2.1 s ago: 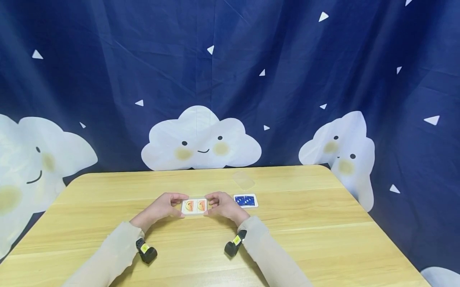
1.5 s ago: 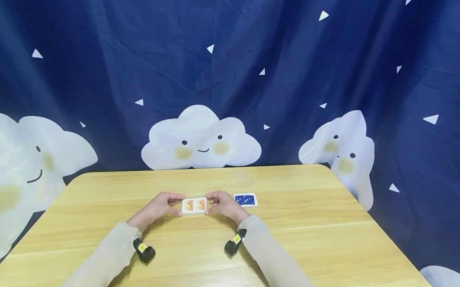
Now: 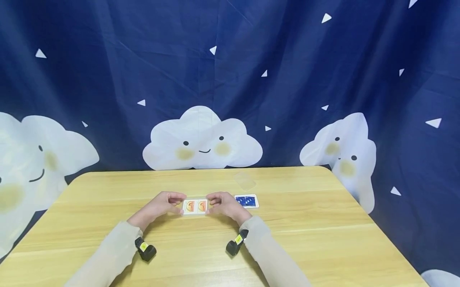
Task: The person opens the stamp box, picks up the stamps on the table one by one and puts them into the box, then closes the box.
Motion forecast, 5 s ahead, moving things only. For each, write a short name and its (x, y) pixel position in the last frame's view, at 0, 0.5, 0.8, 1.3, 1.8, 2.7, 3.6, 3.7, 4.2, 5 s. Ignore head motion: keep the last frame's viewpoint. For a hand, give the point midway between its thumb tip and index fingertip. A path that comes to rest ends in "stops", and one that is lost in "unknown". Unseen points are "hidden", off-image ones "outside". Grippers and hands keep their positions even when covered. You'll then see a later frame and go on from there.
left hand: (183, 206) (185, 200) (188, 195) (200, 187) (214, 183) (232, 178) (238, 177) stops
right hand: (204, 207) (206, 204) (210, 202) (225, 201) (244, 199) (255, 200) stops

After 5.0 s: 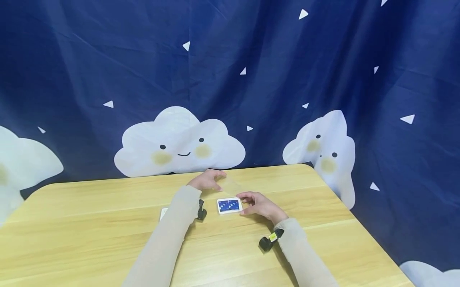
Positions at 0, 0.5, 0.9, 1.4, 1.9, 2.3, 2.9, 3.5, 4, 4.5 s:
clear plastic box lid: (230, 185) (229, 186) (226, 187) (223, 186) (219, 192) (222, 200) (229, 206) stops
left hand: (222, 183) (221, 185) (218, 188) (214, 187) (212, 191) (213, 198) (218, 205) (220, 207) stops

